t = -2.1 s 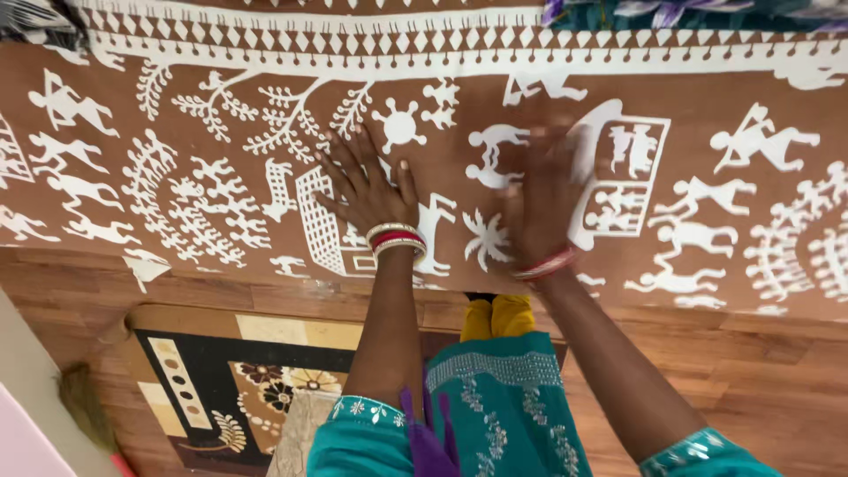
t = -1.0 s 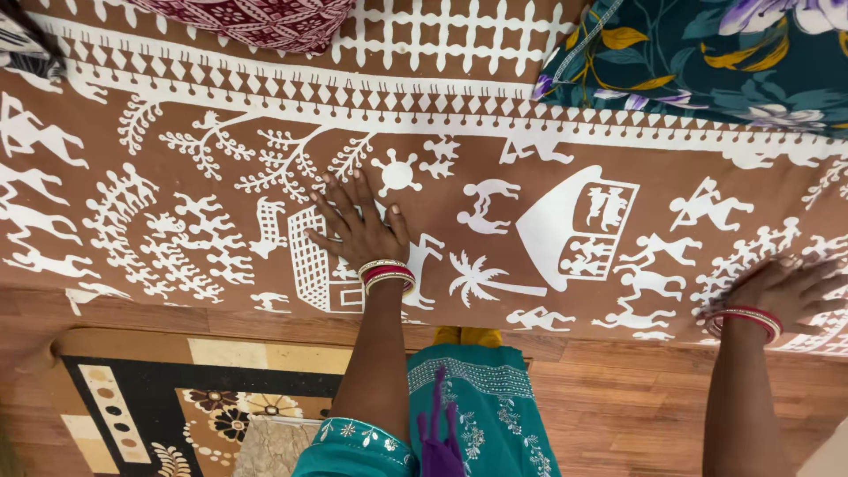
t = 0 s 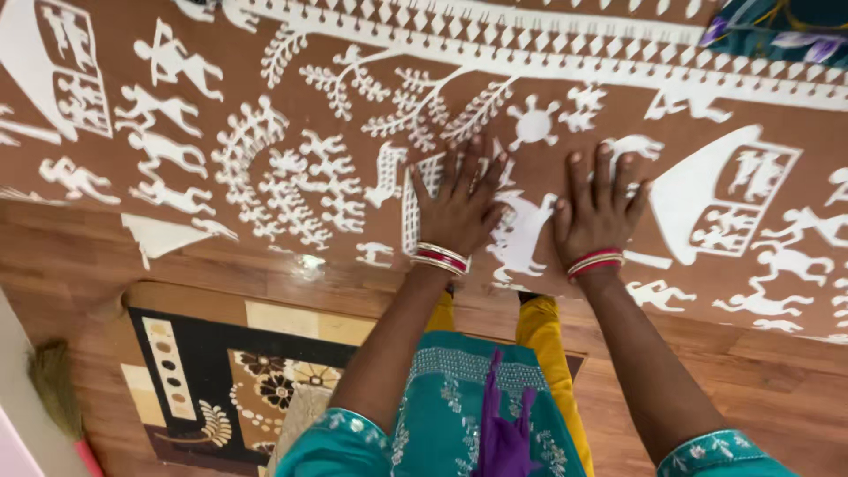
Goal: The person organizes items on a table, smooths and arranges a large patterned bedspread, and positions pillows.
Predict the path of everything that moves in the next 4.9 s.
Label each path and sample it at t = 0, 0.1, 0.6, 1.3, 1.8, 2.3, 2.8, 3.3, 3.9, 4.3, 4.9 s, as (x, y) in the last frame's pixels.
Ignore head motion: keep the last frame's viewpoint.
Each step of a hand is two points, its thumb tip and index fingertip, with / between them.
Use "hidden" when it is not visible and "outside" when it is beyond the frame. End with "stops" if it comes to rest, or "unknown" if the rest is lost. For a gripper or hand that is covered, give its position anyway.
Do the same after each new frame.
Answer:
left hand: (503, 209)/(500, 157) (425, 208)/(410, 151) (541, 221)/(568, 165) (459, 180)/(475, 129) (383, 196)/(358, 143) (297, 159)/(235, 125) (185, 172)/(156, 125) (171, 142)/(154, 102) (51, 114)/outside (36, 133)/outside outside
right hand: (563, 198)/(577, 155) (567, 203)/(583, 160) (567, 202)/(585, 159) (569, 203)/(585, 161) (564, 200)/(582, 157) (565, 200)/(593, 156) (306, 190)/(304, 148) (310, 197)/(318, 157) (190, 165)/(198, 118) (76, 137)/(75, 87) (100, 142)/(119, 101)

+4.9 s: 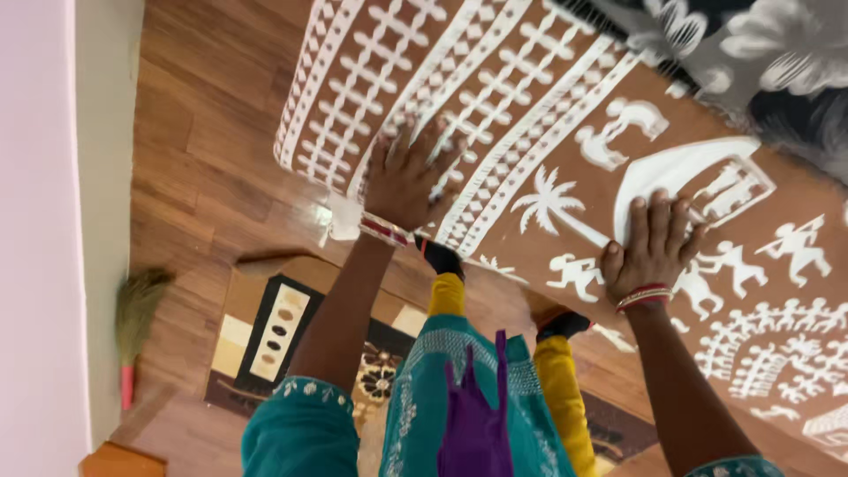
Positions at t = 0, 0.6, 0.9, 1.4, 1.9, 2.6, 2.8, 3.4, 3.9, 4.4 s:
left hand: (457, 189)/(458, 144) (463, 178)/(448, 133) (571, 229)/(593, 177) (338, 35)/outside (618, 194)/(643, 143) (390, 65)/(352, 16) (402, 93)/(355, 49) (416, 105)/(368, 56) (405, 94)/(357, 46) (485, 63)/outside
right hand: (615, 254)/(633, 214) (612, 246)/(635, 205) (612, 244)/(633, 204) (608, 242)/(630, 201) (602, 241)/(622, 203) (614, 245)/(635, 206) (617, 217)/(644, 184) (368, 40)/outside (646, 198)/(706, 173) (783, 204)/outside

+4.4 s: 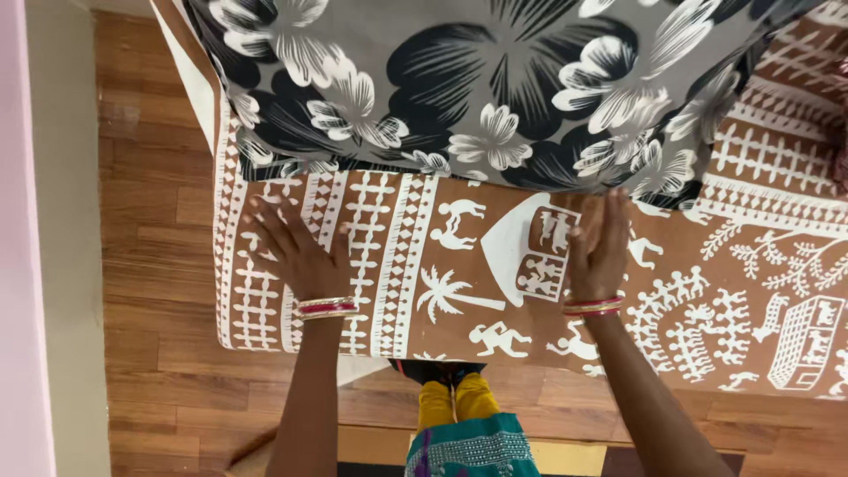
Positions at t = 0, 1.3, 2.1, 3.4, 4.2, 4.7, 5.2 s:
maroon and white patterned cushion: (840, 146) (840, 146) (840, 146) outside outside outside outside
left hand: (336, 220)/(273, 196) outside (377, 63)/outside outside outside (726, 303)/(725, 263) (741, 313)/(735, 274)
right hand: (577, 224)/(614, 189) outside (542, 82)/outside outside outside (777, 258)/(814, 232) outside

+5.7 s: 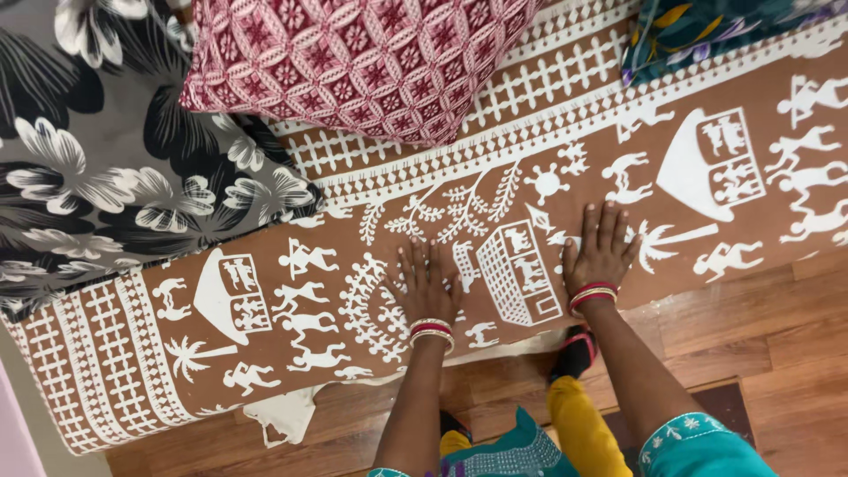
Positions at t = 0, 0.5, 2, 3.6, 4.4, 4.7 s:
teal pillow with purple flowers: (722, 29) (722, 29) (722, 29) outside outside outside
left hand: (456, 273)/(431, 240) (466, 250)/(431, 229) outside outside outside outside/(832, 110)
right hand: (569, 239)/(592, 205) (673, 186)/(704, 140) outside outside outside outside

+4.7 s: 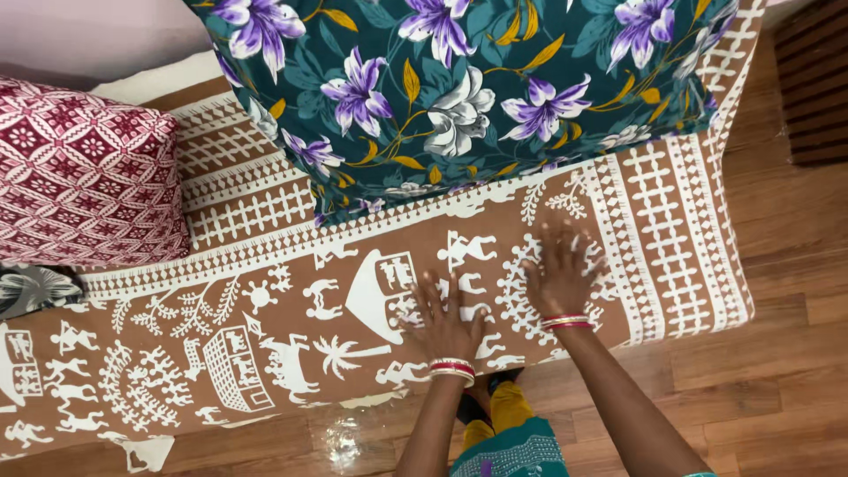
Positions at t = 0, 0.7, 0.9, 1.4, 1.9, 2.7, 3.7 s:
left hand: (484, 303)/(455, 268) (472, 329)/(443, 295) (469, 329)/(441, 294) (515, 455)/(484, 428) (774, 385)/(730, 353) outside outside
right hand: (522, 261)/(546, 222) (580, 289)/(599, 258) (581, 288)/(599, 256) (761, 446)/(770, 413) outside outside outside

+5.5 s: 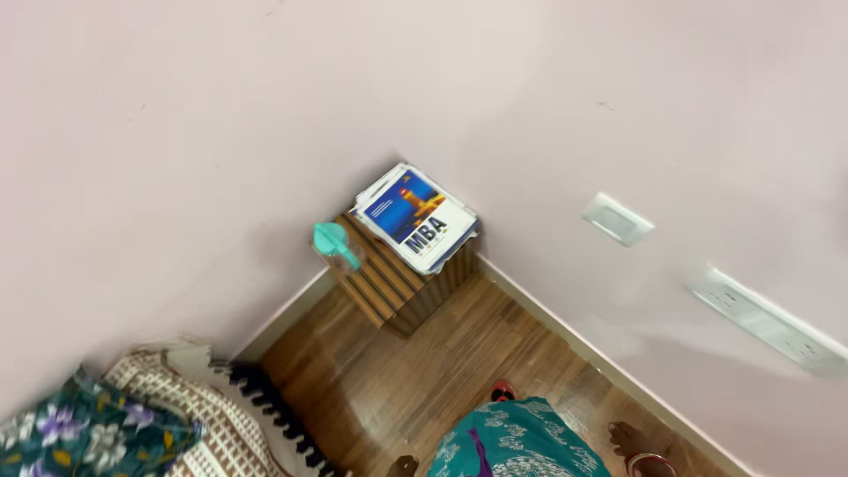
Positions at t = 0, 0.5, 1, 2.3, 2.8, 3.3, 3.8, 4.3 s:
right hand: (600, 418)/(601, 421) outside outside unknown

